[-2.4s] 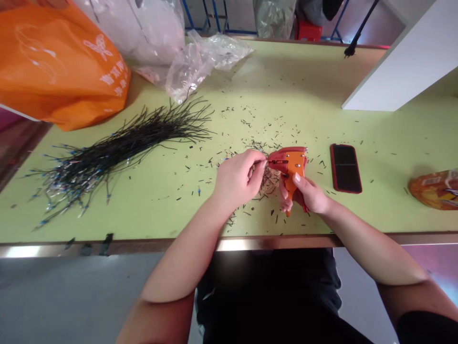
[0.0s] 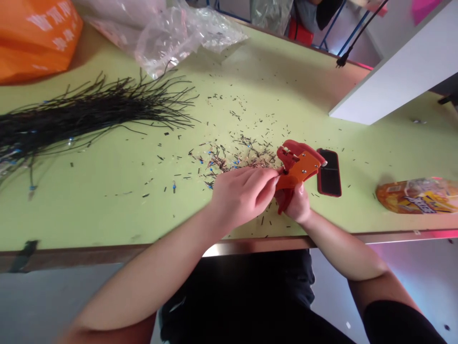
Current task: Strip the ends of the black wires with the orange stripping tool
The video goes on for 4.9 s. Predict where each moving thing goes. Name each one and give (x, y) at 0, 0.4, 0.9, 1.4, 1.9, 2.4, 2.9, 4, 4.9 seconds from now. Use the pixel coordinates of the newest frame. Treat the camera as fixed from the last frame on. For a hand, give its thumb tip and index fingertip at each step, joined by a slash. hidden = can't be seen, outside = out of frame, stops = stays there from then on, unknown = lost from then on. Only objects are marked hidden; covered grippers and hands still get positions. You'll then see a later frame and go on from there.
orange wire stripping tool: (298, 170) (299, 169) (301, 168) (300, 165) (291, 172) (291, 172) (289, 171) (285, 171) (345, 156)
short black wire: (278, 173) (280, 173) (283, 176) (281, 176) (267, 160) (264, 157) (264, 158) (257, 158) (259, 154)
left hand: (271, 176)/(275, 180) (271, 177)/(276, 179) (273, 180)/(277, 183) (271, 178)/(277, 181) (265, 164)/(261, 165) (254, 160)/(256, 158) (250, 159)/(258, 159) (242, 162)/(250, 166) unknown
right hand: (296, 180)/(272, 179) (297, 177)/(273, 177) (293, 176)/(275, 184) (295, 173)/(282, 195) (308, 176)/(275, 200) (309, 174)/(276, 199) (303, 173)/(273, 197) (281, 182)/(277, 201) (354, 156)/(318, 173)

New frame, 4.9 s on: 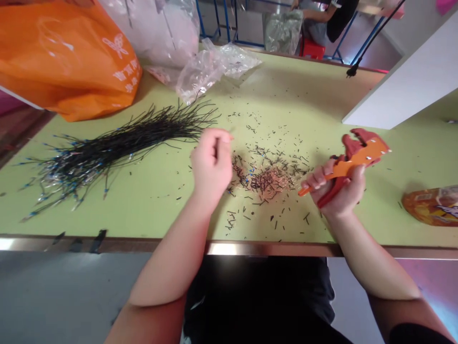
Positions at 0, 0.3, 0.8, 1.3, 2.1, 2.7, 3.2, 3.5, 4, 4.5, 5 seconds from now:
orange wire stripping tool: (352, 161) (315, 172) (299, 172) (304, 171) (301, 170) (294, 181) (294, 179) (295, 179) (293, 177) (294, 178) (357, 161)
short black wire: (270, 162) (271, 161) (285, 176) (287, 177) (276, 166) (272, 167) (274, 165) (274, 164) (270, 164) (268, 162) (235, 133)
right hand: (361, 160)/(327, 178) (319, 178)/(292, 188) (306, 181)/(277, 180) (304, 180)/(279, 186) (313, 171)/(288, 191) (312, 178)/(278, 203) (309, 175)/(277, 199) (310, 176)/(278, 199) (293, 182)/(285, 205) (289, 186)/(286, 204) (368, 158)/(333, 168)

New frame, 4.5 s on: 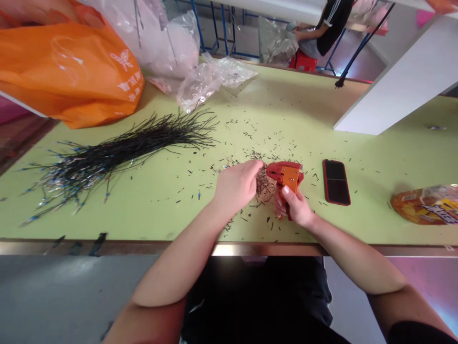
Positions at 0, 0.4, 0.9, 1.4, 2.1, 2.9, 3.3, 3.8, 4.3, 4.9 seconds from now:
orange wire stripping tool: (288, 180) (343, 163) (298, 175) (297, 174) (302, 173) (291, 175) (290, 178) (287, 180) stops
short black wire: (264, 165) (233, 139) (265, 163) (279, 177) (282, 179) (274, 166) (271, 167) (269, 168) (267, 169) (262, 164)
left hand: (247, 173)/(261, 171) (224, 143)/(228, 146) (258, 167)/(262, 168) (273, 182)/(274, 187) (275, 185)/(275, 193) (267, 173)/(269, 171) (264, 169)/(265, 171) (259, 170)/(263, 166) (258, 171)/(261, 169) (248, 172)/(258, 169)
right hand: (283, 187)/(281, 205) (353, 161)/(323, 171) (290, 185)/(279, 187) (294, 182)/(277, 182) (287, 184)/(278, 190) (297, 179)/(274, 194) (302, 179)/(274, 198) (298, 183)/(273, 199) (286, 186)/(276, 204) (278, 188)/(282, 204)

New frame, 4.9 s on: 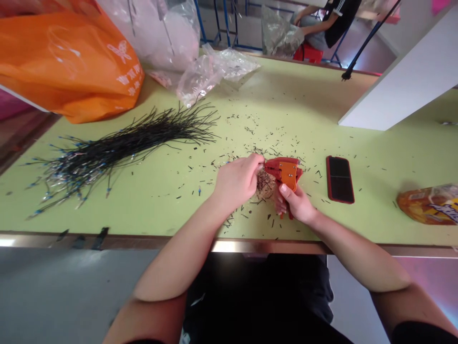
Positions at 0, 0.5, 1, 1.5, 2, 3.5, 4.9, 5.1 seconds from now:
orange wire stripping tool: (286, 176) (352, 163) (324, 169) (313, 160) (301, 158) (291, 165) stops
short black wire: (263, 161) (219, 132) (280, 179) (281, 176) (255, 157) (276, 173) (264, 155) (267, 158)
left hand: (249, 168)/(259, 165) (219, 133)/(221, 140) (288, 186)/(281, 185) (287, 185)/(285, 182) (257, 162)/(261, 164) (278, 173)/(275, 192) (256, 158)/(254, 162) (253, 161)/(261, 163)
right hand: (280, 185)/(283, 202) (360, 165)/(326, 181) (314, 173)/(293, 181) (300, 181)/(279, 175) (289, 180)/(280, 171) (288, 187)/(280, 192) (304, 180)/(278, 196) (303, 181)/(277, 197)

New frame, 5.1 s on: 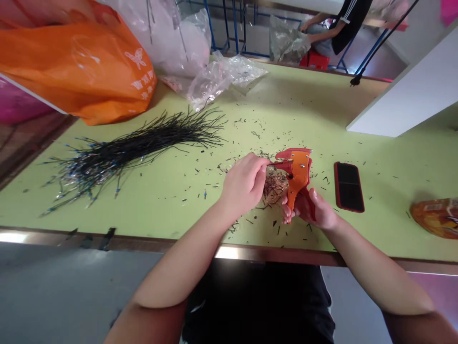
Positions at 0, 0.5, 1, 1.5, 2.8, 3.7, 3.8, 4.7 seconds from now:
orange wire stripping tool: (298, 174) (297, 174) (295, 176) (294, 176) (302, 186) (308, 175) (310, 174) (300, 180)
left hand: (261, 166)/(268, 168) (264, 164)/(268, 165) (261, 166)/(267, 166) (261, 166)/(264, 168) (251, 169)/(267, 172) (263, 164)/(267, 166) stops
right hand: (313, 188)/(284, 203) (312, 188)/(284, 203) (303, 192)/(287, 210) (292, 194)/(290, 212) (316, 205)/(279, 216) (302, 199)/(286, 188) (304, 192)/(289, 188) (292, 195)/(287, 203)

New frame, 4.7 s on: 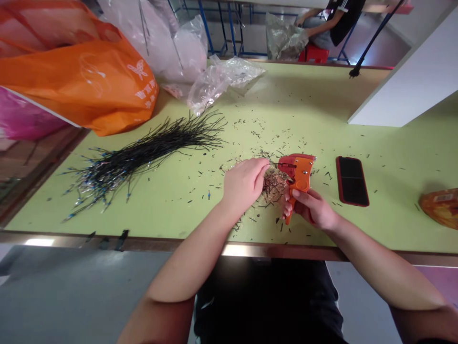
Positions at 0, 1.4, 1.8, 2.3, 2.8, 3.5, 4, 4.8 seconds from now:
left hand: (264, 165)/(267, 167) (261, 164)/(266, 169) (259, 164)/(264, 167) (263, 164)/(267, 168) (250, 172)/(265, 170) (252, 167)/(264, 168) (253, 166)/(263, 169) (257, 166)/(265, 168)
right hand: (292, 191)/(288, 200) (297, 191)/(286, 207) (299, 190)/(282, 205) (295, 186)/(288, 204) (301, 196)/(290, 211) (300, 198)/(283, 209) (298, 194)/(283, 206) (294, 191)/(285, 205)

